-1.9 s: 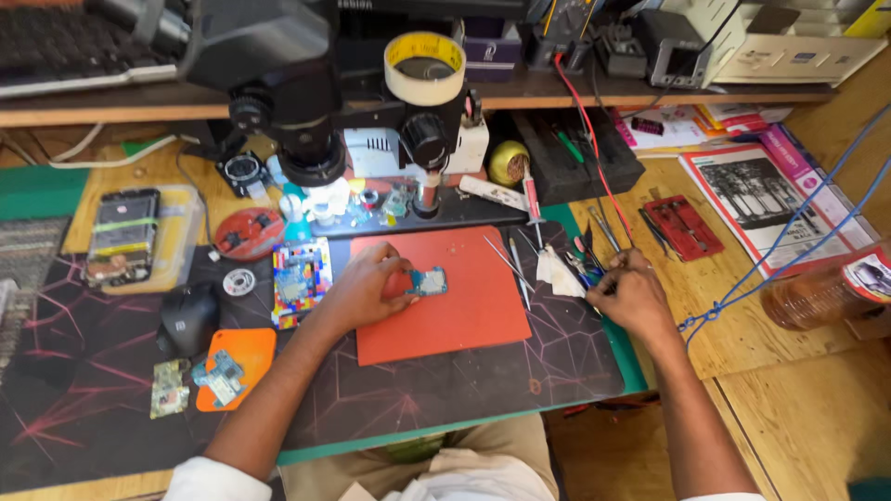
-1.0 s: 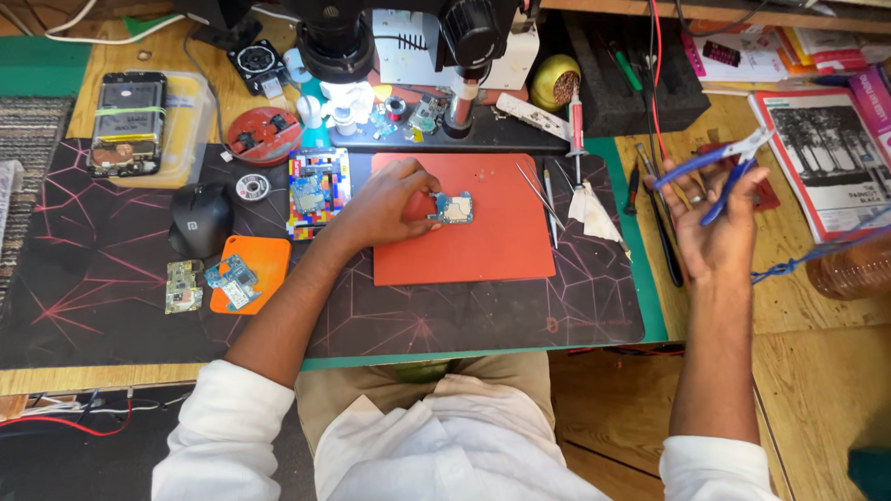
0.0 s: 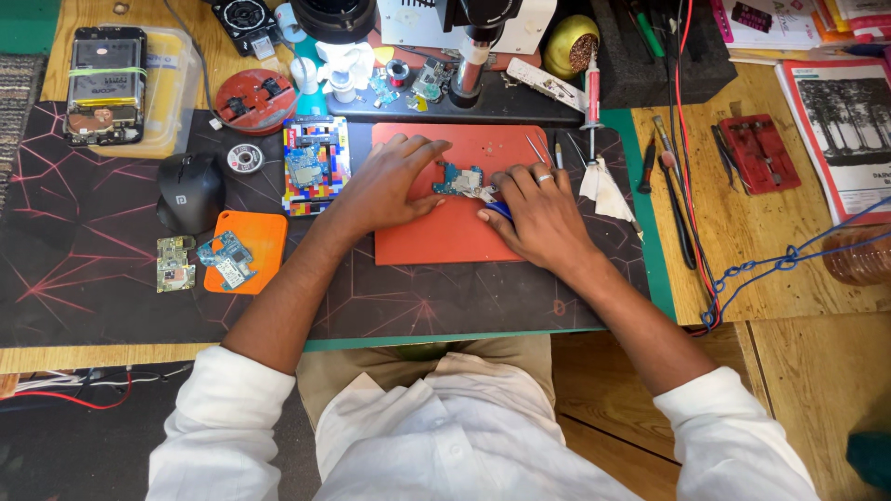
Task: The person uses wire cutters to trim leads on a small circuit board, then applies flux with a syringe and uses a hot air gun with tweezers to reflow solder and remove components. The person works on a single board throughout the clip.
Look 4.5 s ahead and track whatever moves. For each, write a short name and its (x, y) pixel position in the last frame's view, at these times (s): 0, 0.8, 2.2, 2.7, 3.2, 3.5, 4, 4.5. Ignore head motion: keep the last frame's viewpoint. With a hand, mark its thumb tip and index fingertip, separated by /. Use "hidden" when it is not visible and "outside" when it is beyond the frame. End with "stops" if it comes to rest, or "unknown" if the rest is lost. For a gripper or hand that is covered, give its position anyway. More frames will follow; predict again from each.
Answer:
blue-handled wire cutters: (496, 203) (511, 196) (514, 193) (513, 202) (514, 204) stops
blue circuit board with silver shield: (459, 181) (407, 169) (393, 155) stops
dark blue circuit board with square cutout: (226, 259) (226, 259) (413, 219) (448, 208) (449, 219) stops
left hand: (439, 204)/(447, 145) (419, 174)/(426, 108) (387, 203)/(406, 206) (459, 238)/(454, 168) (454, 249)/(446, 188) (430, 237)/(449, 191) (436, 242)/(441, 204) (438, 240)/(447, 194)
right hand: (482, 216)/(499, 181) (496, 203)/(512, 172) (500, 201)/(515, 173) (501, 212)/(514, 179) (500, 212)/(514, 183) (500, 212)/(515, 183) (502, 214)/(514, 186) (501, 219)/(514, 190)

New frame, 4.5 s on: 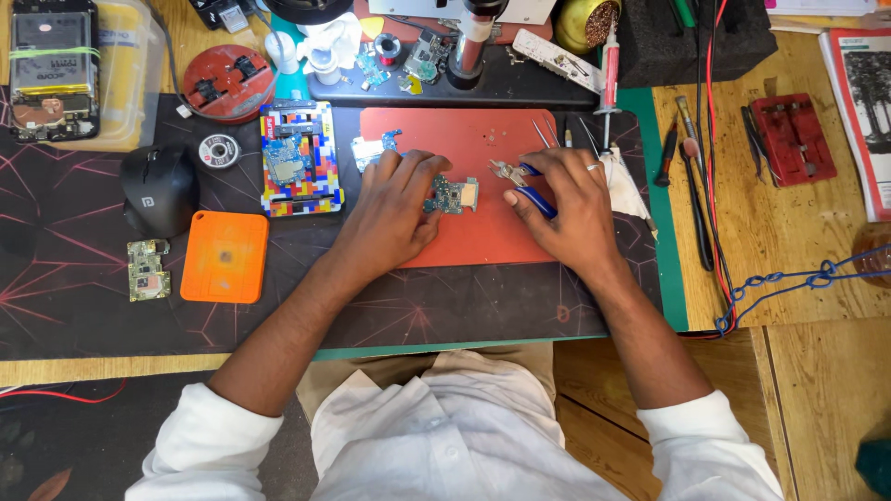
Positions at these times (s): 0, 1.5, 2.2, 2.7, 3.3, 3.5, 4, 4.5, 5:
blue-handled wire cutters: (523, 185) (519, 189) (517, 192) (511, 197) (505, 204) (505, 204) (506, 203) (516, 198) (508, 198)
dark blue circuit board with square cutout: (452, 195) (438, 226) (446, 211) (451, 208) stops
left hand: (434, 216)/(444, 165) (447, 244)/(438, 201) (437, 234)/(439, 191) stops
right hand: (508, 196)/(526, 160) (507, 199)/(528, 177) (507, 201)/(526, 181) (503, 210)/(523, 183) (500, 222)/(516, 185) (501, 223)/(516, 186) (501, 221)/(519, 184) (508, 212)/(527, 187) (502, 213)/(523, 182)

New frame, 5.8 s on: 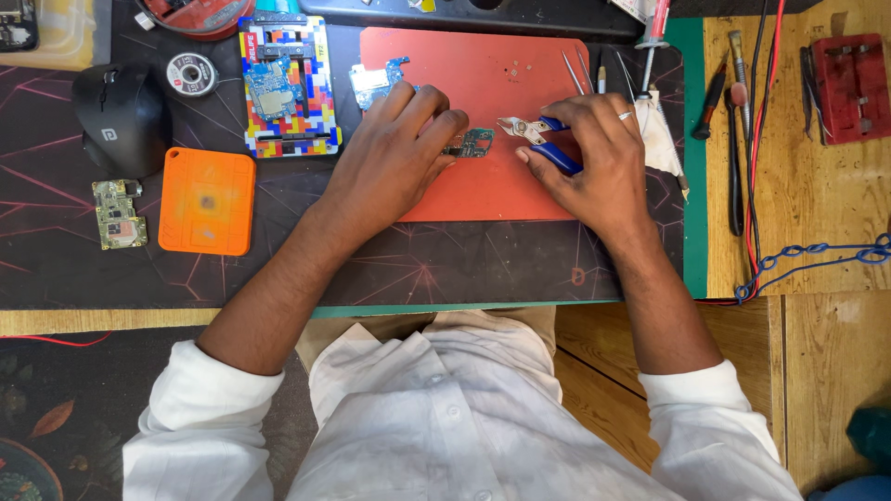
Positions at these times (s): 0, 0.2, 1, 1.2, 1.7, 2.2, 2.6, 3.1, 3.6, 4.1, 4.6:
blue-handled wire cutters: (540, 138) (546, 130) (690, 123) (697, 120) (704, 118) (707, 123) (695, 152) stops
blue circuit board with silver shield: (377, 81) (377, 81) (377, 81) (377, 81) (393, 70) (372, 39) stops
flux syringe with red label: (657, 18) (657, 18) (657, 18) (657, 18) (657, 18) (657, 18) (657, 18) (657, 18) (657, 18) (657, 18) (731, 22)
metal tweezers: (575, 75) (575, 75) (575, 75) (575, 75) (575, 75) (575, 75) (627, 141) outside (753, 174) (734, 156) (758, 237)
left hand: (450, 169)/(461, 122) (457, 169)/(451, 121) (466, 185)/(451, 95) (450, 165)/(445, 113) (378, 92)/(375, 16) (365, 63)/outside (36, 66)/outside (9, 101)/outside outside outside outside
right hand: (522, 154)/(549, 116) (528, 146)/(560, 110) (675, 139)/(716, 109) (678, 132)/(724, 107) (685, 133)/(730, 106) (696, 133)/(727, 113) (596, 148)/(614, 147) (888, 37)/(878, 28) (638, 142)/(661, 53) (637, 112)/(641, 30) (633, 154)/(666, 58)

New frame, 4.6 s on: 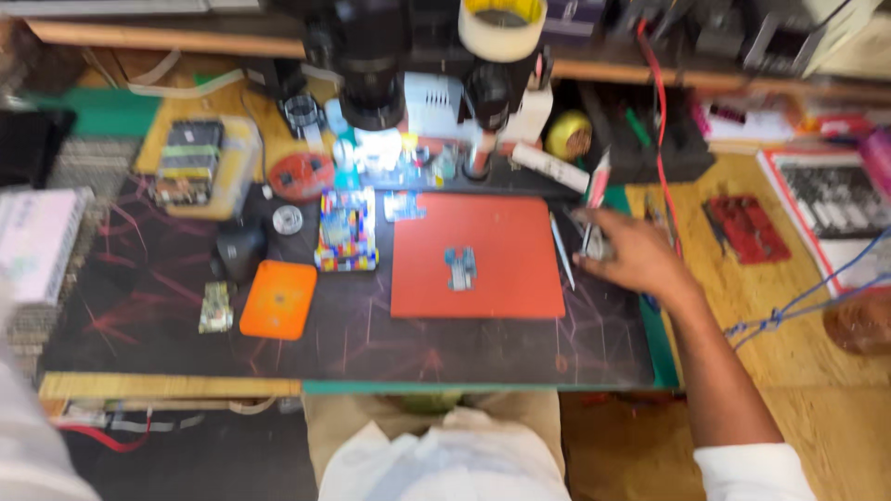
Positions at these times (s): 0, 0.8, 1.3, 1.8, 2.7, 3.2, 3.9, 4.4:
flux syringe with red label: (597, 188) (530, 270) (518, 264) (497, 291) (488, 294) (486, 293) (487, 295) (494, 295)
metal tweezers: (575, 247) (578, 290) (565, 286) (529, 347) (517, 355) (517, 355) (517, 357) (529, 360)
black hot air gun: hidden hidden (260, 241) (392, 239) (399, 248) stops
left hand: (203, 230)/(149, 208) (224, 239)/(164, 211) (275, 232)/(202, 191) (415, 250)/(369, 202) (440, 260)/(431, 242) (442, 266)/(426, 241) stops
right hand: (577, 265)/(576, 210) (614, 310)/(557, 274) (576, 312)/(537, 274) (512, 377)/(501, 324) (510, 383)/(496, 330) (510, 382)/(497, 329) (510, 381)/(498, 330) (511, 381)/(505, 330)

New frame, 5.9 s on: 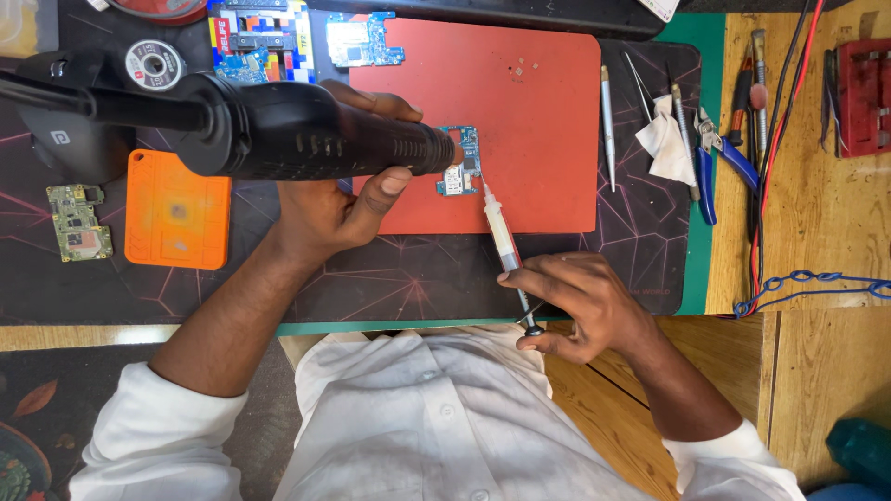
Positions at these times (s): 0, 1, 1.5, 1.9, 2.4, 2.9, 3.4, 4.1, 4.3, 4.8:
flux syringe with red label: (501, 234) (666, 87) (613, 133) (499, 213) (503, 209) (502, 209) (701, 72) (776, 197) (805, 245) (805, 245)
metal tweezers: (532, 312) hidden hidden (557, 264) (563, 258) (565, 257) (607, 212) (689, 125) (590, 99) (560, 109)
black hot air gun: (313, 132) (309, 107) (312, 102) (315, 105) (315, 103) (314, 104) (308, 96) (347, 68) (306, 49) (324, 73)
left hand: (412, 172)/(386, 114) (409, 146)/(383, 100) (411, 149)/(387, 108) (414, 151)/(387, 110) (415, 153)/(386, 108) (417, 152)/(387, 109) (415, 154)/(389, 108) (428, 153)/(386, 94) (398, 144)/(355, 57) (413, 160)/(379, 91)
right hand: (514, 349)/(511, 278) (640, 204)/(651, 130) (619, 251)/(636, 200) (553, 310)/(526, 248) (559, 305)/(532, 241) (559, 304)/(531, 242) (680, 194)/(705, 123) (763, 70)/(674, 107) (662, 54)/(581, 97) (525, 131)/(546, 101)

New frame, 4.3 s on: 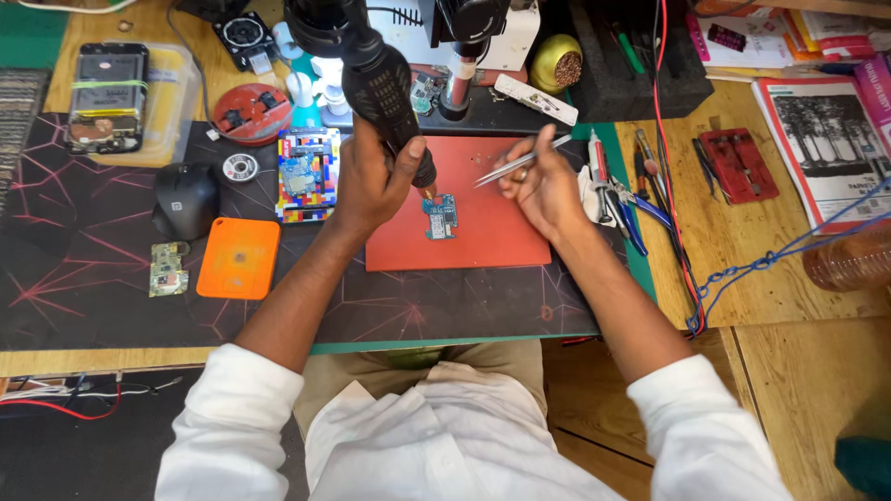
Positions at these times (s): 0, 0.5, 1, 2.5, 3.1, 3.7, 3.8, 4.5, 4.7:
metal tweezers: (523, 160) (507, 164) (501, 210) (506, 123) (505, 136) stops
black hot air gun: (384, 100) (389, 113) (386, 103) (397, 57) (384, 80) (385, 83) (381, 90) (392, 96) (400, 99)
left hand: (421, 137)/(402, 109) (428, 152)/(411, 126) (423, 139)/(407, 121) (434, 100)/(410, 69) (423, 112)/(403, 82) (419, 124)/(402, 98) (421, 131)/(402, 102) (431, 137)/(413, 110) (437, 138)/(417, 111)
right hand: (553, 131)/(519, 160) (491, 179)/(498, 160) (480, 230)/(487, 218) (489, 132)/(506, 109) (488, 152)/(499, 134) (493, 153)/(500, 131) (489, 159)/(496, 135) stops

